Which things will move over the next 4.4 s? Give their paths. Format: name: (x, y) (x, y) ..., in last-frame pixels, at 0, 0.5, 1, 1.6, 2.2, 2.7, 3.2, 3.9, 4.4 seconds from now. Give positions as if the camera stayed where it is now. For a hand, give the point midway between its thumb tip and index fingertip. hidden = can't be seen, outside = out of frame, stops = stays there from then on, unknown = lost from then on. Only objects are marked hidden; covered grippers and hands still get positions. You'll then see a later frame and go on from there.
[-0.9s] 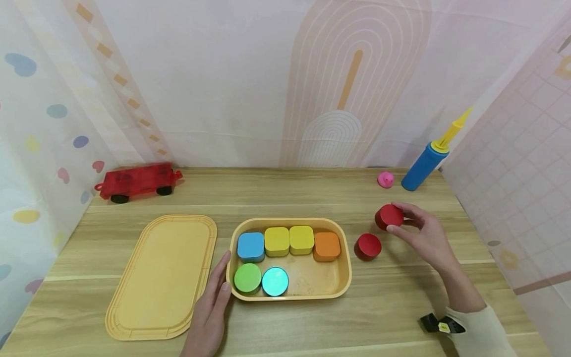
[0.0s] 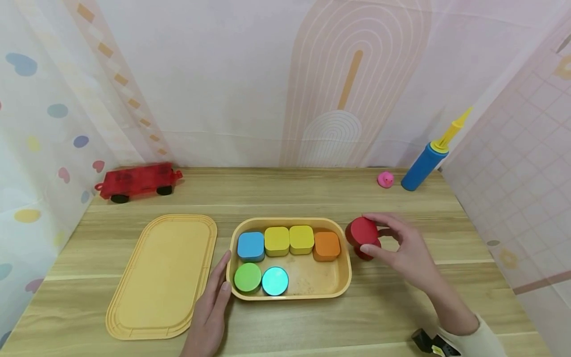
red cylinder block: (362, 233) (337, 248) (319, 263) (304, 273) (302, 281) stops
right hand: (347, 230) (322, 246) (303, 260) (289, 272) (288, 278) (292, 278) (308, 265) (350, 241) (355, 240)

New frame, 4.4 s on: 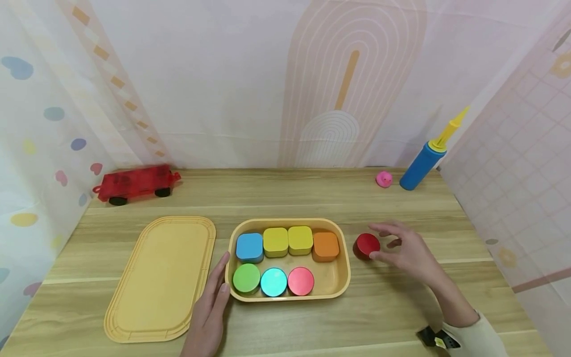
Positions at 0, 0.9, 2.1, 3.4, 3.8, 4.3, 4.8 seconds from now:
red cylinder block: (367, 246) (367, 246) (357, 241) (332, 268) (329, 271) (328, 277) (328, 278)
right hand: (354, 240) (354, 244) (344, 240) (317, 267) (313, 271) (311, 273) (315, 266)

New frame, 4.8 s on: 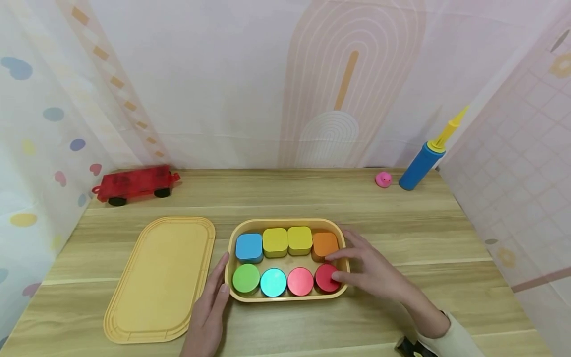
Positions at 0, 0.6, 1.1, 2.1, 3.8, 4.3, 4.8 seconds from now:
yellow plastic lid: (161, 279) (161, 279) (161, 279) (161, 279) (158, 280) (169, 273) (183, 264)
left hand: (218, 263) (213, 263) (171, 261) (104, 290) (87, 293) unknown
right hand: (315, 267) (329, 255) (330, 256) (329, 256) (329, 257) (331, 256) (345, 239)

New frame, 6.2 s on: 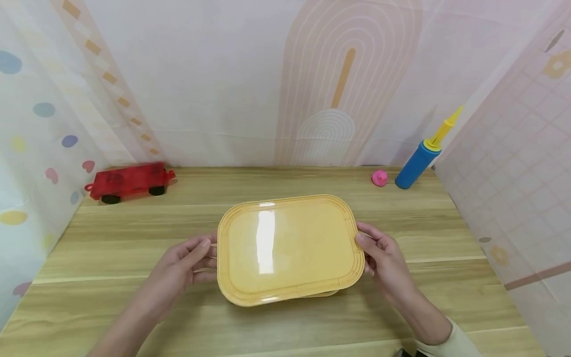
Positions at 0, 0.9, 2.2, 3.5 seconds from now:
yellow plastic lid: (291, 249) (292, 227) (288, 245) hidden
right hand: (337, 229) (349, 226) (344, 225) unknown

